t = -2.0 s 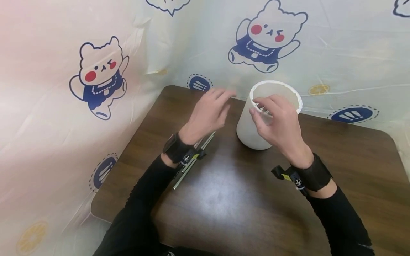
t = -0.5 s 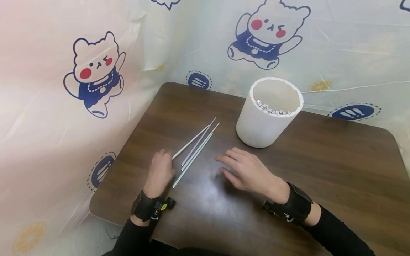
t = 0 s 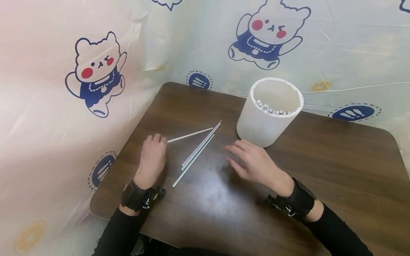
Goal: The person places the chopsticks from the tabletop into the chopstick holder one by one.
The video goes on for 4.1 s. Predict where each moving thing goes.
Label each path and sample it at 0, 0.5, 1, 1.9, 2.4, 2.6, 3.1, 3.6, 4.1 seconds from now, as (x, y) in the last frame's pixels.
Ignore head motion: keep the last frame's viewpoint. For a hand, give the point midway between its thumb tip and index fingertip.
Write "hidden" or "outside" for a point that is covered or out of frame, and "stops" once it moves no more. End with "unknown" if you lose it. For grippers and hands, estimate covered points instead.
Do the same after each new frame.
pale pink chopstick: (187, 136) (200, 127) (215, 139) hidden hidden hidden (293, 94) (283, 108) hidden
left hand: (159, 146) (166, 129) (206, 143) (297, 97) (319, 68) (311, 70) (295, 92) (281, 107) (272, 101)
right hand: (225, 155) (233, 134) (230, 143) (271, 110) (279, 100) (279, 99) (283, 99) (280, 107) (280, 105)

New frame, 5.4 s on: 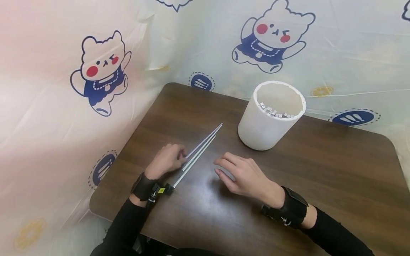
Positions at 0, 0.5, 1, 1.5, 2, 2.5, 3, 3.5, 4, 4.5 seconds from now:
purple chopstick: (201, 144) (202, 141) (197, 132) (186, 125) (211, 120) (241, 131) (253, 137) (266, 144) (314, 98) (317, 88)
left hand: (185, 160) (184, 154) (175, 144) (173, 121) (199, 112) (235, 142) (248, 161) (266, 150) (306, 102) unknown
right hand: (214, 169) (215, 172) (221, 168) (232, 155) (234, 144) (239, 139) (243, 148) (251, 151) (284, 113) (299, 101)

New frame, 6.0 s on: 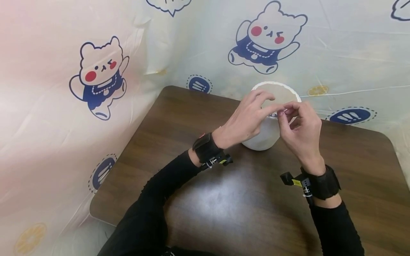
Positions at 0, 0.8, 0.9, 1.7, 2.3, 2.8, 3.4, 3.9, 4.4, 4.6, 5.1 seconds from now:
mint green chopstick: (201, 151) (201, 151) (201, 151) (201, 151) (201, 143) (196, 137) (198, 128) (212, 143) hidden hidden hidden
left hand: (274, 110) (243, 106) (235, 108) (184, 167) (180, 164) (174, 157) (167, 134) (195, 148) (231, 156) (238, 157) (261, 129)
right hand: (284, 107) (279, 117) (276, 120) (225, 162) (220, 171) (226, 166) (235, 143) (229, 148) (221, 167) (224, 168) (248, 140)

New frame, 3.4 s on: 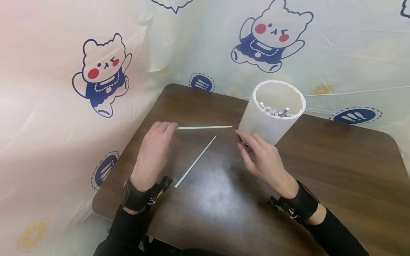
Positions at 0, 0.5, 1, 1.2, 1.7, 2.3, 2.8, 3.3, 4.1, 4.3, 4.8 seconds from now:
mint green chopstick: (201, 127) (215, 143) hidden hidden hidden (305, 85) (301, 87) (294, 102) (288, 108) hidden hidden
left hand: (170, 132) (198, 147) (234, 155) (241, 156) (266, 128) (307, 79) (301, 81) (281, 100) (274, 108) (265, 106) (213, 132)
right hand: (237, 142) (231, 147) (223, 166) (227, 167) (251, 140) (284, 102) (284, 104) (287, 103) (283, 107) (281, 110) (252, 137)

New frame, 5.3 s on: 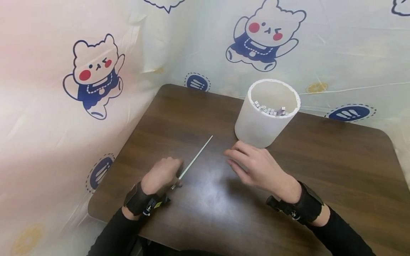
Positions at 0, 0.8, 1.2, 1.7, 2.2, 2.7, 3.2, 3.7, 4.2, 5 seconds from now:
mint green chopstick: (193, 161) (194, 152) (195, 138) (210, 141) (226, 138) (242, 135) (303, 66) (305, 61) (288, 82) (273, 103)
left hand: (178, 180) (174, 172) (176, 145) (203, 141) (225, 159) (240, 140) (303, 69) (307, 58) (287, 77) (262, 102)
right hand: (225, 160) (222, 168) (227, 154) (222, 145) (220, 162) (234, 144) (274, 101) (278, 93) (275, 94) (268, 100)

